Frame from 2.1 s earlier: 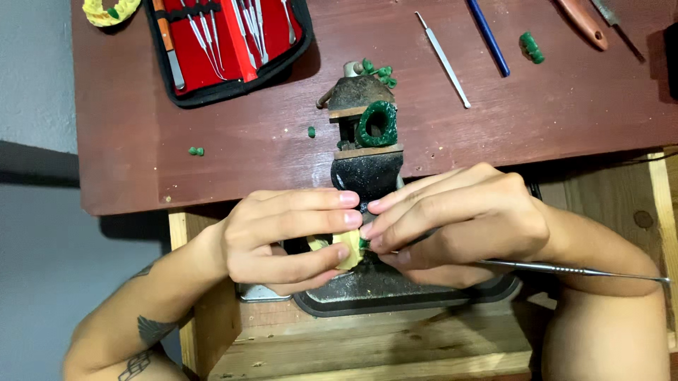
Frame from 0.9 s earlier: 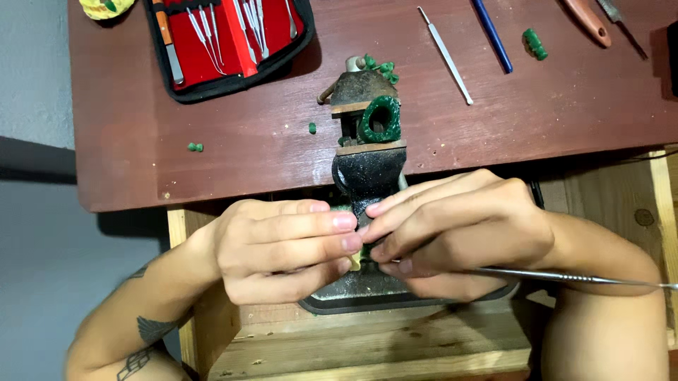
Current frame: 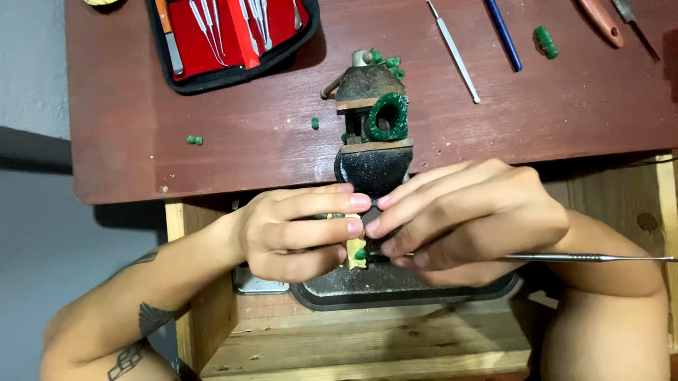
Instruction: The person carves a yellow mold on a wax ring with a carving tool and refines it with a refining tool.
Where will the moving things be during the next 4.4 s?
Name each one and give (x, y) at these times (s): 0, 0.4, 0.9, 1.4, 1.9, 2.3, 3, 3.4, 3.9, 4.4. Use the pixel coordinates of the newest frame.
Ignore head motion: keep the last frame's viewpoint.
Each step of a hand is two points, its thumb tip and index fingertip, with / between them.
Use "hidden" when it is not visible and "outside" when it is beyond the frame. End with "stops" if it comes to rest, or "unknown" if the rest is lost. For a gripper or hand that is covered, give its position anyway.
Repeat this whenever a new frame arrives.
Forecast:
yellow dental mold: (350, 241) (354, 244) (353, 244) (355, 246) (354, 245) (355, 246) (354, 248) (342, 254) (321, 234) (322, 222)
double-ended metal carving tool: (529, 257) (515, 256) (509, 257) (513, 258) (513, 258) (515, 259) (517, 269) (530, 299) (510, 287) (495, 290)
small green wax tooth piece: (360, 254) (364, 256) (364, 257) (364, 257) (363, 258) (363, 258) (365, 259) (356, 267) (320, 230) (332, 233)
left hand: (342, 250)/(338, 253) (343, 258)/(340, 259) (346, 255)/(344, 259) (346, 258)/(344, 262) (345, 257)/(342, 262) (344, 257)/(341, 262) (342, 261)/(345, 264) (336, 268)/(340, 276) (332, 251)/(320, 253) (328, 245)/(318, 228)
right hand: (393, 271)/(416, 269) (397, 272)/(411, 269) (382, 267)/(402, 267) (391, 276)/(409, 273) (393, 275)/(411, 269) (390, 271)/(418, 269) (386, 279)/(413, 275) (399, 281)/(410, 276) (384, 262)/(389, 265) (387, 271)/(383, 261)

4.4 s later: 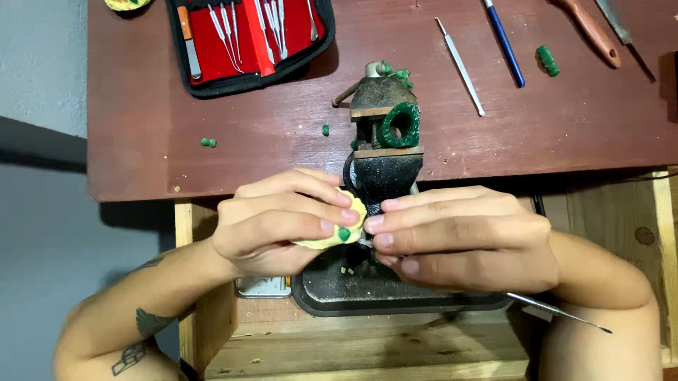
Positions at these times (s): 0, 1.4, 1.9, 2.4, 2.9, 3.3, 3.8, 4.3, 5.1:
yellow dental mold: (335, 222) (333, 243) (331, 239) (331, 239) (335, 241) (335, 241) (340, 235) stops
double-ended metal carving tool: (502, 291) (496, 288) (497, 267) (497, 269) (509, 279) (509, 279) (514, 242) (516, 247) (514, 250)
small green wax tooth piece: (344, 233) (360, 239) (358, 235) (359, 234) (364, 236) stops
left hand: (340, 245)/(331, 228) (347, 250)/(333, 230) (350, 247)/(330, 226) (349, 244)/(332, 226) (352, 243)/(345, 225) (352, 241)/(345, 226) (347, 240)/(348, 216) stops
right hand: (396, 272)/(394, 261) (387, 268)/(396, 263) (382, 257)/(400, 257) (389, 253)/(396, 252) (392, 266)/(398, 263) (390, 267)/(399, 264) (385, 245)/(414, 241) (380, 251)/(408, 244) (384, 254)/(405, 247)

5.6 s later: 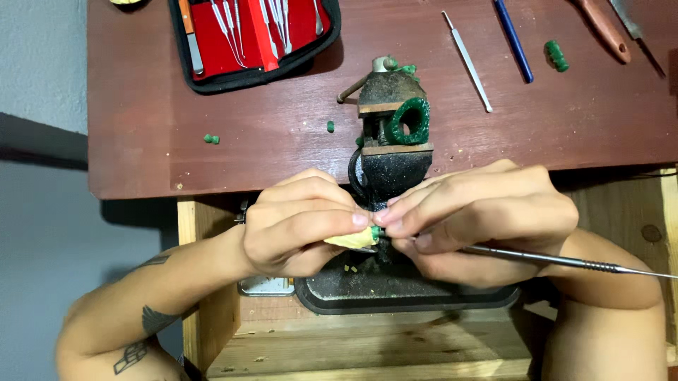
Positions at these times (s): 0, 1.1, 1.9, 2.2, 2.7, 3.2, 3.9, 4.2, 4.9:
double-ended metal carving tool: (534, 257) (530, 272) (535, 284) (533, 285) (534, 277) (533, 273) (530, 282) stops
left hand: (352, 236)/(361, 220) (353, 233)/(363, 217) (339, 237)/(366, 220) (335, 242)/(365, 223) (346, 247)/(367, 235) (357, 246)/(367, 237) (359, 249)/(346, 261) (354, 249)/(346, 256) (354, 245)/(346, 255)
right hand: (394, 258)/(419, 246) (403, 254)/(410, 252) (405, 266)/(413, 264) (401, 266)/(414, 266) (405, 269)/(417, 265) (395, 262)/(406, 246) (384, 253)/(407, 250) (391, 255)/(403, 251) (392, 252)/(395, 243)

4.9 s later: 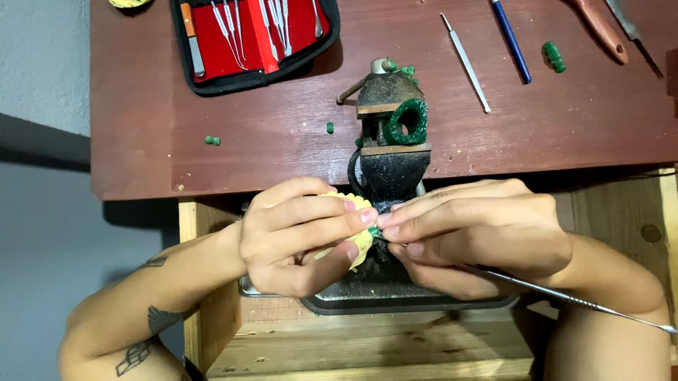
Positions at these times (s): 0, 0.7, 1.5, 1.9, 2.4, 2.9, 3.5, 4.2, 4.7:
double-ended metal carving tool: (528, 285) (524, 289) (520, 308) (522, 305) (524, 303) (529, 293) (529, 299) (525, 302) (522, 307)
left hand: (353, 246)/(345, 256) (354, 248)/(346, 256) (359, 253)/(354, 257) (358, 251)/(353, 255) (358, 248)/(353, 250) (360, 248)/(355, 252) (358, 246)/(353, 253) (362, 252)/(355, 256) (370, 262)/(360, 266)
right hand: (391, 253)/(393, 243) (392, 260)/(396, 248) (409, 279)/(407, 258) (407, 276)/(407, 262) (406, 274)/(407, 260) (414, 260)/(416, 250) (402, 266)/(413, 261) (401, 267)/(414, 259) (426, 267)/(404, 243)

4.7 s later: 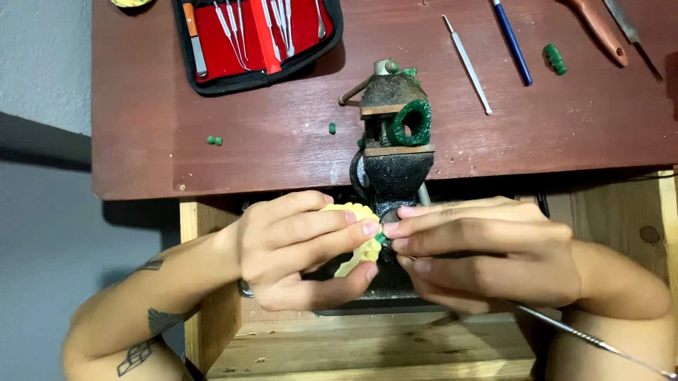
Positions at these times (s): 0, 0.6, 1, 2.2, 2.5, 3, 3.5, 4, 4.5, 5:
yellow dental mold: (351, 237) (350, 239) (350, 239) (347, 251) (334, 234) (279, 138) (278, 143) (292, 146) stops
double-ended metal carving tool: (527, 309) (513, 315) (518, 312) (470, 268) (522, 251) (554, 250) (574, 263) (587, 254) (585, 102) (494, 87)
small green wax tooth piece: (380, 238) (382, 238) (383, 238) (382, 261) (413, 252) (424, 213) (426, 258) hidden hidden hidden
left hand: (373, 264)/(363, 268) (376, 273)/(368, 271) (374, 270)/(369, 271) (355, 284)/(352, 290) (328, 261)/(325, 269) (282, 152)/(279, 153) (271, 175)/(284, 163) (465, 337)/(469, 300) (392, 298)/(405, 290) (380, 260)/(379, 248)
right hand: (429, 269)/(407, 244) (409, 281)/(414, 262) (409, 279)/(410, 260) (390, 265)/(418, 269) (422, 264)/(488, 257) (430, 226)/(527, 238) (436, 267)/(542, 257) (461, 278)/(534, 227) (552, 43)/(574, 37) (480, 49)/(470, 32)

